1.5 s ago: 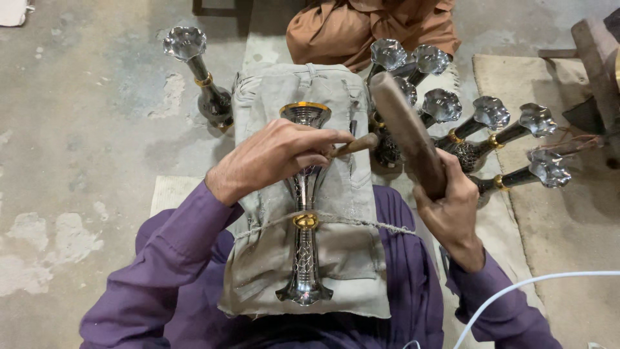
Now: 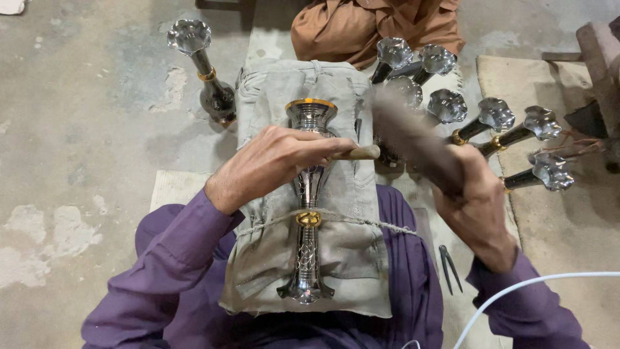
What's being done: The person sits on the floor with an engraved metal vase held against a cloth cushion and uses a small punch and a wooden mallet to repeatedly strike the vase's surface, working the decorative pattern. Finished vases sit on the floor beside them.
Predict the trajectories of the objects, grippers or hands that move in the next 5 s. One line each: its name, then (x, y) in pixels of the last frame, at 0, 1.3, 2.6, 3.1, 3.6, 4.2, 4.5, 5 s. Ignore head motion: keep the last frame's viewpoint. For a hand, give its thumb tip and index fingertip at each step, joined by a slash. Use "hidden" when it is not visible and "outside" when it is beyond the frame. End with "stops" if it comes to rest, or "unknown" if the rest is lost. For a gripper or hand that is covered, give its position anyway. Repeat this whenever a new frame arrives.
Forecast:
wooden mallet stick: (420, 143) (388, 126) (428, 92) (414, 132) (487, 130) (416, 125) (425, 90) (406, 81)
small engraving punch: (353, 153) (316, 136) (339, 126) (340, 127) (353, 148) (346, 135) (334, 125) (308, 120)
left hand: (320, 159)/(353, 139) (312, 160)/(310, 127) (325, 152)/(340, 113) (322, 152)/(342, 114) (325, 157)/(359, 137) (319, 153)/(343, 121) (319, 150)/(331, 112) (308, 145)/(301, 110)
right hand: (436, 168)/(444, 148) (466, 162)/(439, 112) (448, 141)/(467, 88) (433, 183)/(442, 136) (451, 172)/(483, 139) (445, 151)/(461, 116) (465, 121)/(480, 78) (466, 103)/(458, 52)

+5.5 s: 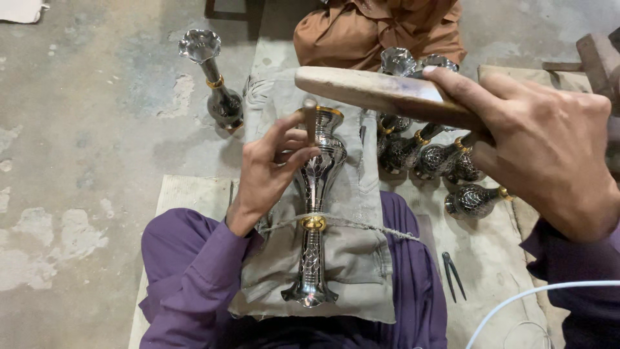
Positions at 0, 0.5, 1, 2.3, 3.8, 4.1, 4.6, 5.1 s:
wooden mallet stick: (407, 99) (395, 62) (405, 53) (470, 125) (400, 98) (401, 106) (310, 89) (403, 132)
small engraving punch: (311, 122) (299, 121) (309, 118) (353, 139) (276, 303) (257, 199) (266, 146) (330, 126)
left hand: (313, 150)/(305, 114) (314, 147)/(294, 111) (316, 148)/(306, 110) (327, 156)/(358, 124) (275, 316)/(279, 292) (260, 210)/(264, 194) (277, 175)/(258, 128) (326, 153)/(332, 110)
right hand: (482, 122)/(445, 71) (465, 111)/(435, 33) (461, 106)/(443, 31) (460, 164)/(485, 125) (383, 157)/(393, 131) (363, 159)/(371, 144) (316, 132)/(320, 92) (358, 163)/(368, 155)

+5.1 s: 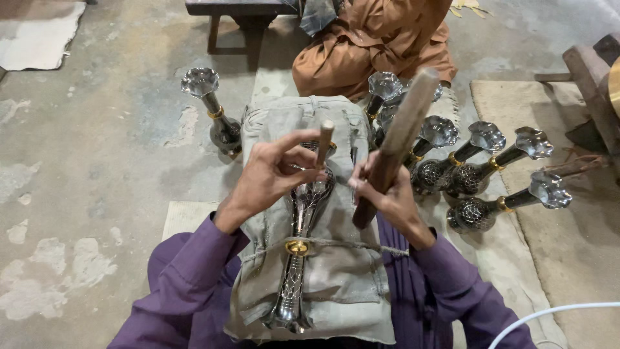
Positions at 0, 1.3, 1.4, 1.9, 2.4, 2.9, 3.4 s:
wooden mallet stick: (395, 150) (397, 151) (422, 123) (366, 98) (355, 106) (374, 120) (363, 119)
small engraving punch: (323, 148) (349, 160) (340, 156) (318, 147) (298, 153) (295, 161) (311, 154)
left hand: (320, 174)/(323, 133) (327, 184)/(344, 150) (324, 182)/(336, 145) (317, 174)/(312, 139) (313, 173)/(295, 143) (311, 174)/(291, 149) (317, 173)/(305, 143)
right hand: (353, 182)/(363, 174) (423, 187)/(436, 149) (434, 172)/(453, 127) (427, 129)/(410, 83) (437, 143)/(397, 82) (409, 120)/(365, 93) (418, 131)/(389, 91)

